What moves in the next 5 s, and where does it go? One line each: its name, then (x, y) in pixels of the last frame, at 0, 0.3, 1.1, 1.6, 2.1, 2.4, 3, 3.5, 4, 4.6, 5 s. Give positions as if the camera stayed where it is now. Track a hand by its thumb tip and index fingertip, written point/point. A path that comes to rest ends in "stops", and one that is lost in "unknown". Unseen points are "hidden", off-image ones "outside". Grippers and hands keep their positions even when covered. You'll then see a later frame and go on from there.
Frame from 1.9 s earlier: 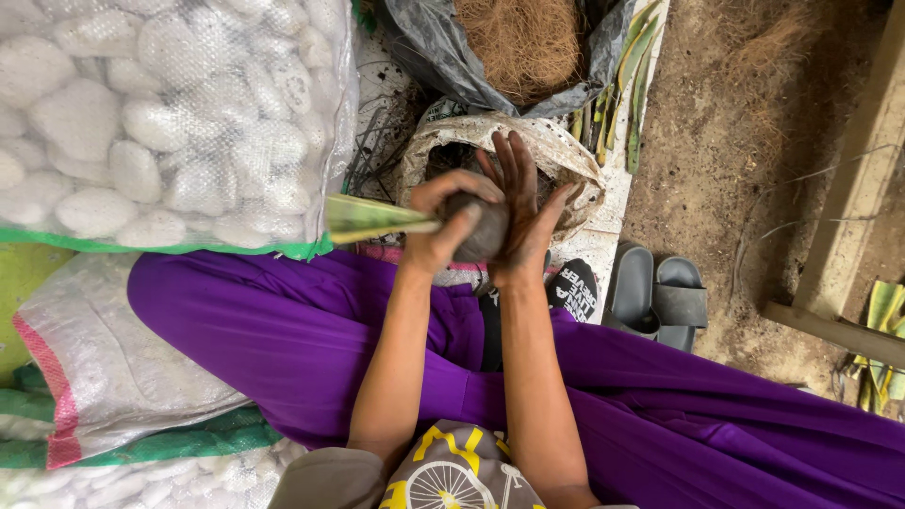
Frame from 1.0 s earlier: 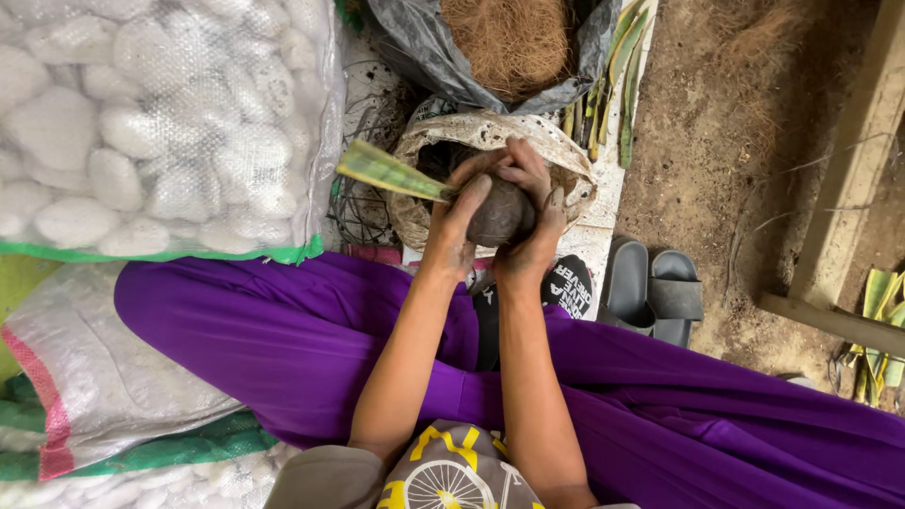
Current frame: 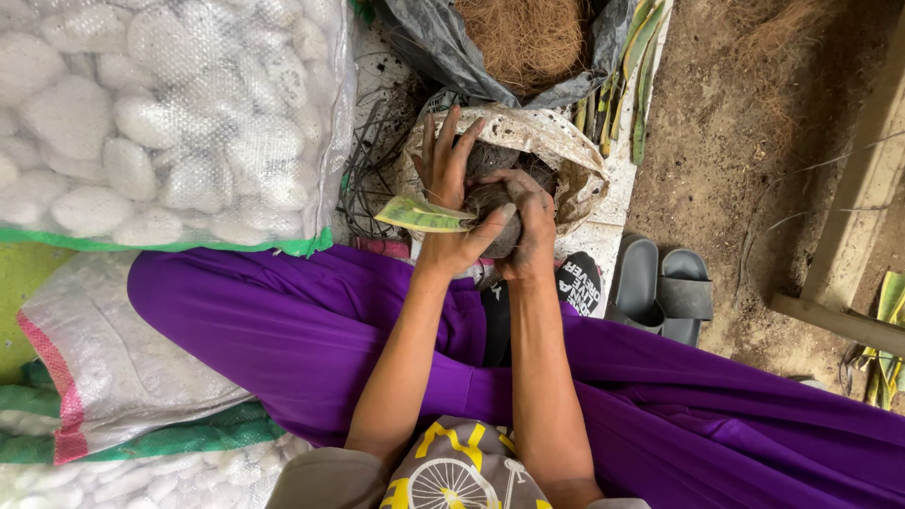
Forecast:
soil ball with snake plant cutting: (491, 221) (485, 199) (425, 199) (443, 209) (460, 211) (466, 212) (451, 213) (453, 214) (458, 222) (439, 208) (438, 208)
left hand: (509, 212)/(477, 127) (487, 184)/(482, 154) (428, 183)/(416, 154) (465, 196)/(453, 156) (488, 198)/(472, 157) (495, 197)/(480, 164) (475, 198)/(466, 158) (468, 201)/(455, 155) (466, 226)/(468, 160) (440, 195)/(439, 148) (439, 193)/(429, 144)
right hand: (514, 188)/(486, 182) (530, 195)/(500, 152) (449, 208)/(479, 161) (501, 167)/(501, 153) (507, 163)/(532, 145) (503, 164)/(520, 155) (534, 172)/(535, 162) (501, 183)/(532, 157) (488, 183)/(515, 167) (543, 160)/(529, 153) (496, 179)/(506, 161)

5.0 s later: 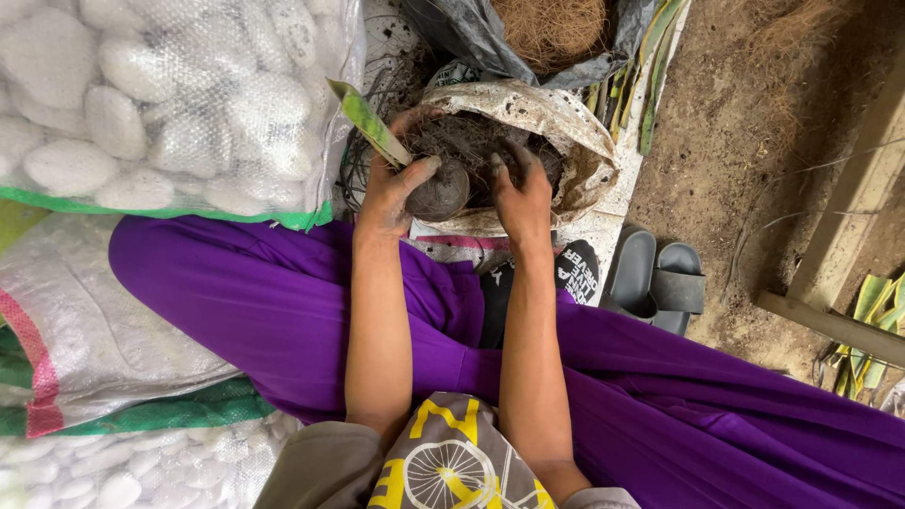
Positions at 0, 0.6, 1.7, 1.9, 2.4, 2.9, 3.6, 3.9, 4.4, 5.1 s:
soil ball with snake plant cutting: (436, 182) (450, 188) (469, 169) (470, 168) (482, 164) (474, 157) (477, 160) (472, 162) (471, 165) (481, 171)
left hand: (438, 167)/(429, 114) (460, 175)/(455, 128) (433, 123)/(460, 112) (426, 130)/(451, 123) (478, 166)/(466, 120) (466, 158)/(447, 112) (492, 175)/(473, 123) (487, 168)/(470, 121) (481, 166)/(465, 127) (473, 168)/(467, 122)
right hand: (496, 156)/(506, 138) (493, 155)/(501, 139) (488, 165)/(500, 150) (495, 159)/(513, 152) (529, 141)/(523, 145) (541, 141)/(549, 127) (504, 172)/(506, 124) (500, 182)/(497, 120) (489, 164)/(495, 128) (500, 160)/(503, 127)

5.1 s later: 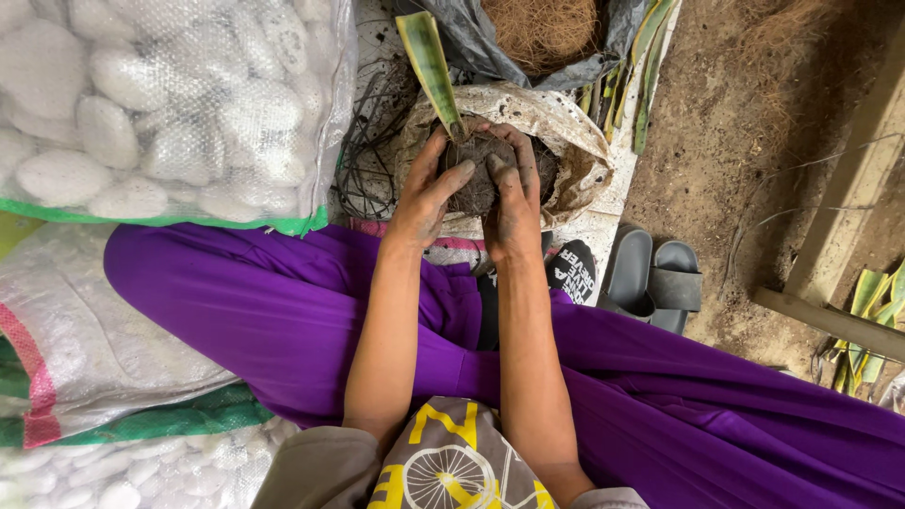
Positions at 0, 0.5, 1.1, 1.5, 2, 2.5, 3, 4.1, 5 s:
soil ball with snake plant cutting: (477, 171) (478, 157) (481, 156) (469, 155) (468, 159) (467, 164) (469, 168) (469, 190) (481, 202)
left hand: (469, 169)/(462, 123) (452, 136)/(454, 116) (476, 163)/(457, 111) (470, 169)/(459, 115) (476, 173)/(461, 117) (462, 172)/(454, 120) (466, 160)/(455, 125) (477, 168)/(475, 156) (503, 203)/(501, 134)
right hand: (495, 160)/(497, 127) (477, 170)/(500, 117) (480, 185)/(507, 127) (463, 190)/(497, 124) (487, 162)/(492, 128) (472, 173)/(489, 130) (490, 173)/(495, 134) (531, 156)/(487, 133) (564, 179)/(527, 115)

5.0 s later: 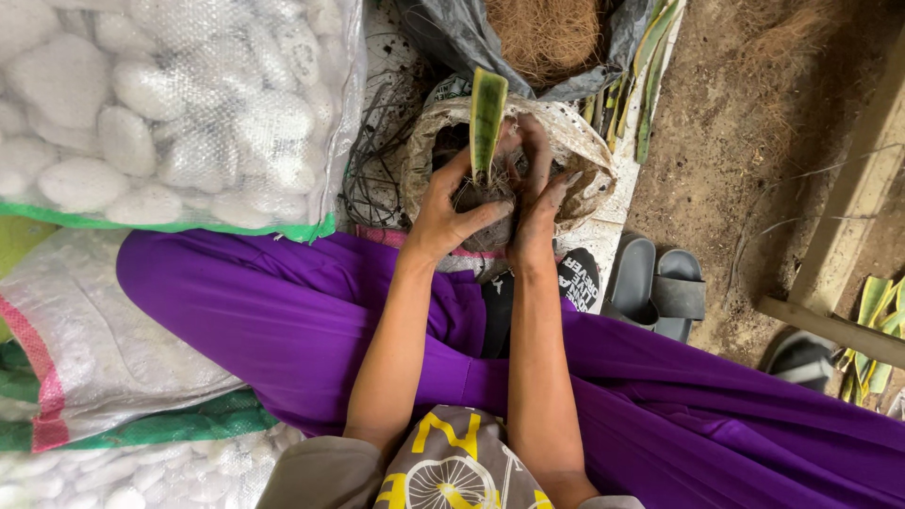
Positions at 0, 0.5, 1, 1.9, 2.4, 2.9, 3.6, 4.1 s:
soil ball with snake plant cutting: (485, 211) (480, 193) (487, 196) (472, 194) (469, 187) (476, 193) (488, 186) (487, 189)
left hand: (506, 212)/(505, 144) (473, 162)/(478, 153) (480, 174)/(476, 132) (480, 179)/(476, 160) (491, 184)/(481, 161) (485, 179)/(479, 173) (491, 154)/(483, 123) (500, 164)/(498, 152)
right hand: (567, 188)/(530, 125) (592, 185)/(544, 136) (509, 172)/(499, 155) (494, 177)/(495, 146) (516, 175)/(496, 146) (516, 172)/(509, 127) (539, 168)/(515, 156) (533, 163)/(529, 136)

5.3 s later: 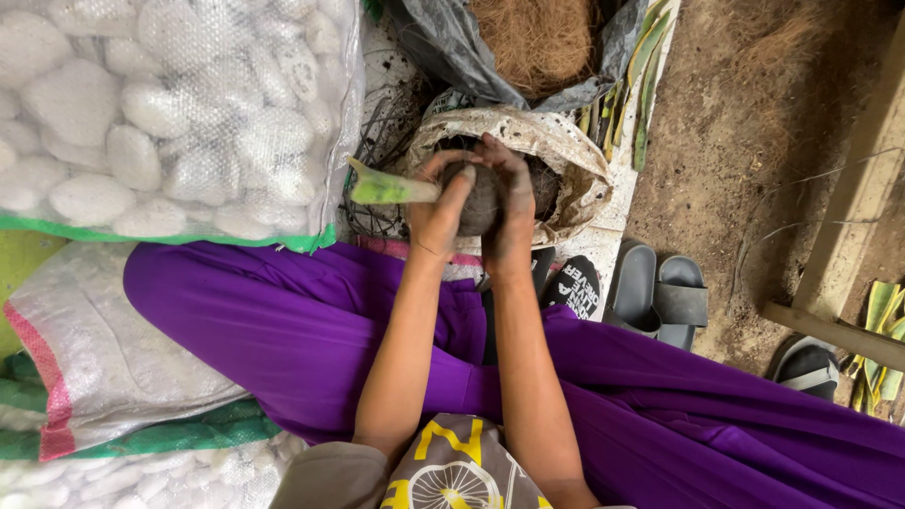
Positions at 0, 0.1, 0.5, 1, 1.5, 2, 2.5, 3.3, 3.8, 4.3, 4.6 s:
soil ball with snake plant cutting: (472, 198) (459, 195) (446, 185) (457, 184) (470, 178) (479, 176) (481, 179) (463, 186) (478, 181) (472, 188) (471, 187)
left hand: (473, 172)/(474, 159) (451, 165)/(451, 154) (447, 171)/(425, 142) (433, 161)/(449, 140) (444, 150)/(429, 126) (479, 185)/(452, 135) (476, 186)/(454, 137) (450, 180)/(444, 133) (483, 191)/(454, 133) (469, 180)/(455, 142) (456, 169)/(446, 136)
right hand: (520, 187)/(491, 157) (560, 177)/(517, 149) (468, 227)/(501, 178) (528, 174)/(545, 154) (514, 180)/(523, 153) (490, 187)/(518, 134) (498, 196)/(506, 141) (487, 204)/(485, 144) (505, 196)/(503, 140) (488, 188)/(495, 146) (504, 194)/(495, 139)

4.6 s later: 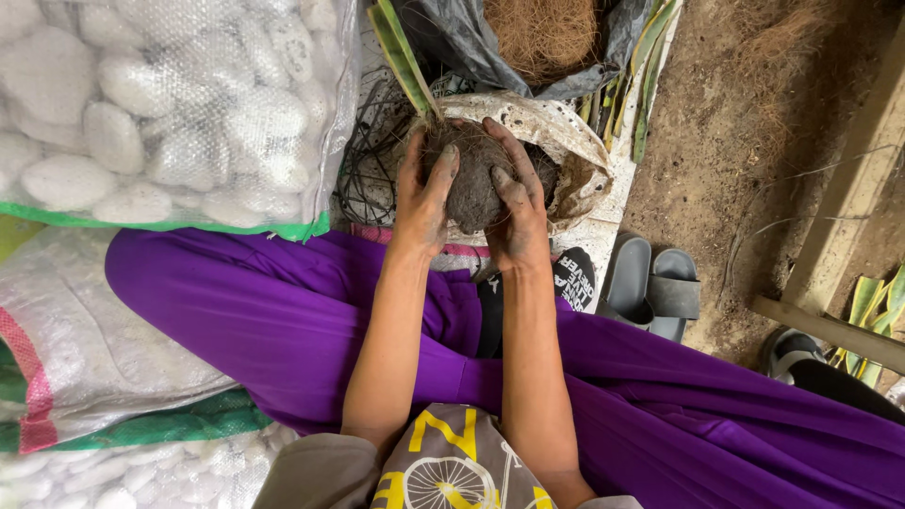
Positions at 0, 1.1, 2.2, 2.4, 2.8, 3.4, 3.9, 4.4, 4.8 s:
soil ball with snake plant cutting: (467, 174) (475, 158) (461, 160) (468, 165) (471, 165) (482, 189) (493, 194) (506, 187) (499, 193)
left hand: (452, 155)/(441, 121) (472, 177)/(445, 113) (469, 184)/(439, 116) (464, 176)/(433, 120) (447, 163)/(433, 128) (479, 179)/(465, 139) (508, 195)/(485, 142) (529, 198)/(510, 139) (505, 189)/(512, 160)
right hand: (501, 182)/(492, 124) (474, 203)/(505, 123) (492, 183)/(498, 130) (512, 187)/(508, 141) (551, 177)/(507, 137) (578, 166)/(516, 152) (540, 162)/(513, 143) (563, 175)/(535, 151) (549, 179)/(526, 160)

